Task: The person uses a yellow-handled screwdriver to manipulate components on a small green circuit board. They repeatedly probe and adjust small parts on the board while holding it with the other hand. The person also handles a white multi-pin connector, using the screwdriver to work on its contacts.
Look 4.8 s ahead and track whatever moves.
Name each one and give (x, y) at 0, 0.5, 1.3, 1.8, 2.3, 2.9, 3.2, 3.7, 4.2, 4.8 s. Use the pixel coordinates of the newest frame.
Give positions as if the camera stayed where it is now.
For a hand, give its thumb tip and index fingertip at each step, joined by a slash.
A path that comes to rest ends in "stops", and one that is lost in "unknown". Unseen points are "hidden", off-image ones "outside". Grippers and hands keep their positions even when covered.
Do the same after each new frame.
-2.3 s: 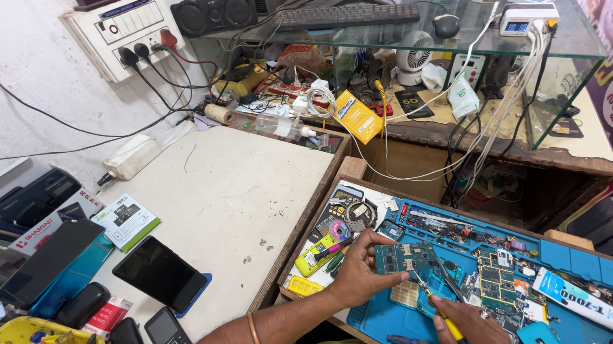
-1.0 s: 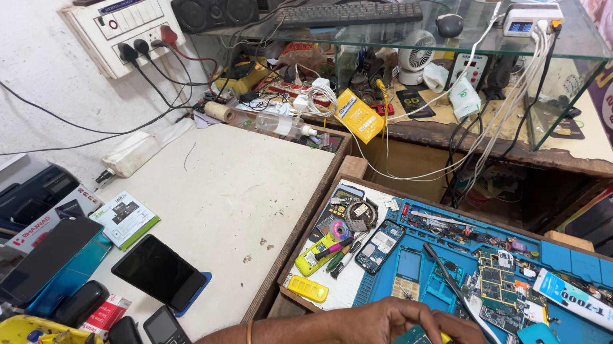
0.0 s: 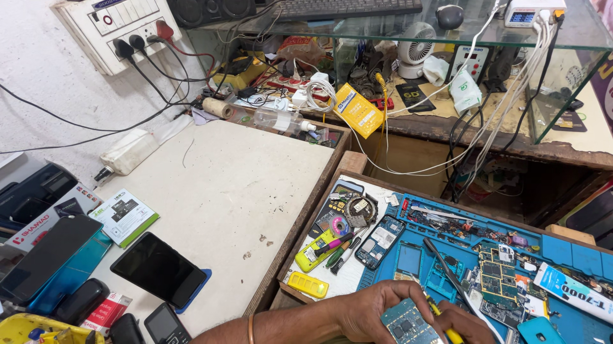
small green circuit board: (412, 326) (427, 293) (427, 287) (434, 280) (438, 282) (436, 283) (435, 282) stops
yellow-handled screwdriver: (443, 323) (479, 307) (475, 303) (483, 304) stops
left hand: outside/(416, 321) (408, 312)/(414, 272) (412, 300)/(418, 262) (408, 290)/(416, 247) (406, 288)/(414, 251) (406, 291)/(410, 254) (405, 289)/(408, 252) (405, 285)/(408, 250) (406, 283)/(410, 250) (405, 279)/(410, 248)
right hand: (437, 329)/(439, 331) (464, 320)/(458, 301) (443, 313)/(457, 279) (447, 309)/(465, 278) (454, 313)/(469, 273) (456, 311)/(470, 275) (453, 310)/(468, 274) stops

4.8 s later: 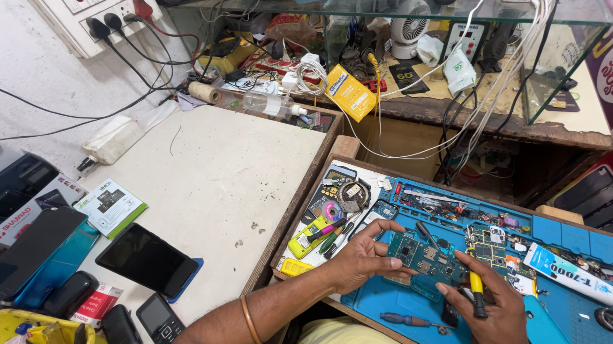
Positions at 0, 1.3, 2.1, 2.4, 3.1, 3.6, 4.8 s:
small green circuit board: (424, 260) (424, 264) (409, 273) (389, 239) (391, 243) (399, 249) (408, 258)
yellow-handled screwdriver: (476, 282) (474, 286) (462, 291) (474, 300) (454, 314) (459, 299) (466, 294)
left hand: (398, 262)/(402, 231) (396, 264)/(406, 232) (409, 295)/(416, 260) (397, 261)/(398, 228) (398, 262)/(399, 229) (405, 271)/(409, 236) (391, 287)/(416, 231)
right hand: (441, 289)/(457, 258) (438, 290)/(457, 260) (434, 302)/(445, 265) (465, 295)/(457, 268) (446, 306)/(434, 284) (451, 298)/(445, 274) (460, 292)/(450, 272)

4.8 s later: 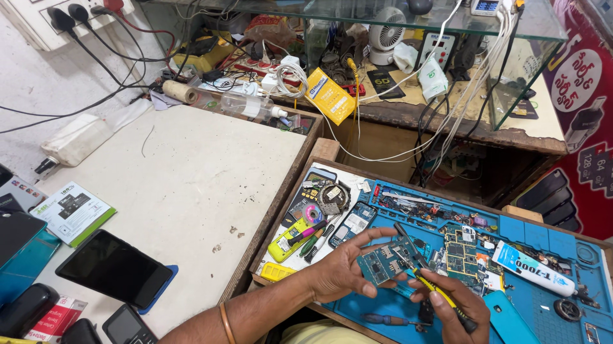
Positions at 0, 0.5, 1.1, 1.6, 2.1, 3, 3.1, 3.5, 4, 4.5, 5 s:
small green circuit board: (388, 262) (385, 264) (379, 254) (381, 255) (379, 256) (380, 261) (380, 258) (379, 256) (370, 239) (367, 237) (373, 243)
yellow-handled screwdriver: (442, 295) (438, 300) (426, 315) (418, 314) (418, 308) (434, 289) (428, 298) (424, 304) (437, 287) (429, 296) (424, 295)
left hand: (372, 291)/(396, 235) (370, 300)/(398, 234) (372, 298)/(393, 226) (376, 294)/(391, 229) (372, 286)/(389, 230) (358, 276)/(396, 242) (359, 269)/(395, 245) (350, 258)/(397, 249) (332, 238)/(389, 238) (331, 232)/(385, 233) (337, 239)/(389, 242)
right hand: (436, 294)/(427, 274) (430, 298)/(424, 276) (420, 314)/(415, 289) (413, 316)/(409, 292) (419, 310)/(410, 290) (431, 292)/(423, 274) (426, 297)/(418, 279) (423, 300)/(418, 278) (432, 288)/(430, 268) (423, 295)/(418, 275) (419, 298)/(415, 276)

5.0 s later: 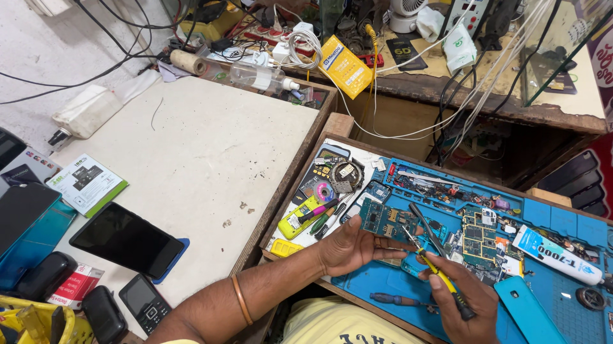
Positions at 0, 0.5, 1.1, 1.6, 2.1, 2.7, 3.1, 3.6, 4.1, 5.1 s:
small green circuit board: (389, 222) (388, 219) (382, 216) (402, 238) (410, 241) stops
yellow-handled screwdriver: (441, 275) (440, 285) (432, 291) (454, 264) (454, 261) (461, 255) (460, 256) (460, 256) (460, 257) (462, 261)
left hand: (352, 216)/(406, 221) (349, 211)/(406, 216) (347, 219)/(399, 201) (361, 225)/(420, 241) (372, 220)/(417, 238) (381, 212)/(395, 222) (384, 216)/(398, 233) (380, 212)/(404, 234) (381, 212)/(402, 234) (380, 212)/(393, 225)
right hand: (435, 278)/(432, 256) (431, 287)/(426, 265) (431, 289)/(424, 270) (426, 275)/(440, 244) (427, 276)/(443, 242) (434, 267)/(451, 237) (434, 264)/(450, 237) (434, 265)/(451, 236) (435, 264)/(452, 236) (433, 271)/(453, 239)

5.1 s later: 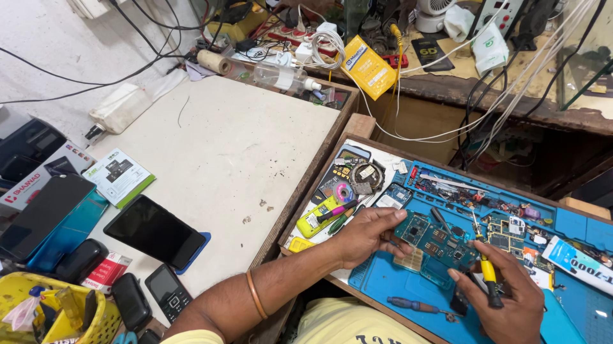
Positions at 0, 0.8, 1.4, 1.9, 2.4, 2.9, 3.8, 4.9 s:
small green circuit board: (436, 243) (435, 241) (433, 241) (434, 239) (433, 216) (450, 237) (447, 239) (438, 223)
yellow-handled screwdriver: (487, 268) (485, 266) (484, 262) (482, 261) (484, 286) (467, 284) (460, 288) (442, 290)
left hand: (401, 213)/(414, 227) (402, 215)/(412, 226) (401, 215)/(414, 226) (401, 214)/(414, 224) (399, 213)/(409, 219) (411, 233)/(426, 233) (410, 235)/(425, 237) (402, 222)/(411, 228)
right hand: (455, 277)/(477, 245) (453, 275)/(473, 245) (454, 274)/(473, 243) (454, 272)/(473, 242) (472, 280)/(472, 262) (454, 281)/(456, 256) (446, 285)/(448, 262) (434, 285)/(432, 265)

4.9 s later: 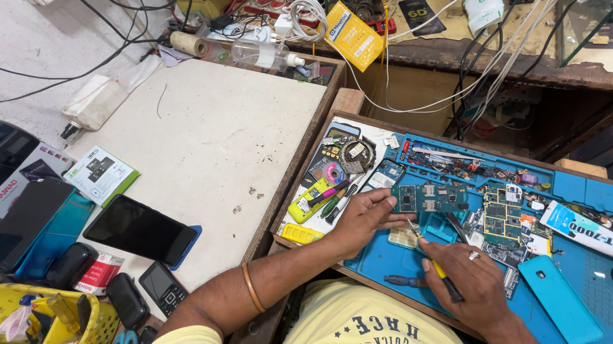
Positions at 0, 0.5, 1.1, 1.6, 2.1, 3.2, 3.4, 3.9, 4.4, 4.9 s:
small green circuit board: (430, 198) (434, 199) (440, 208) (442, 215) (433, 207) (437, 213) (434, 208) (430, 205) (430, 206) (435, 217)
yellow-handled screwdriver: (437, 267) (453, 260) (453, 262) (453, 265) (464, 257) (454, 249) (447, 258) (439, 261) (434, 242) (499, 231)
left hand: (394, 200)/(403, 205) (395, 201)/(406, 207) (399, 207)/(409, 213) (404, 214)/(418, 211) (395, 205)/(412, 202) (399, 208)/(413, 208) (396, 207)/(409, 209) (393, 205)/(408, 204) (393, 203)/(406, 196) (393, 204)/(410, 187)
right hand: (429, 262)/(425, 242) (439, 257)/(438, 235) (440, 257)/(441, 235) (442, 258)/(441, 238) (455, 251)/(455, 231) (441, 247)/(445, 231) (435, 254)/(435, 238) (427, 256)/(424, 236) (432, 246)/(426, 228) (485, 225)/(480, 206)

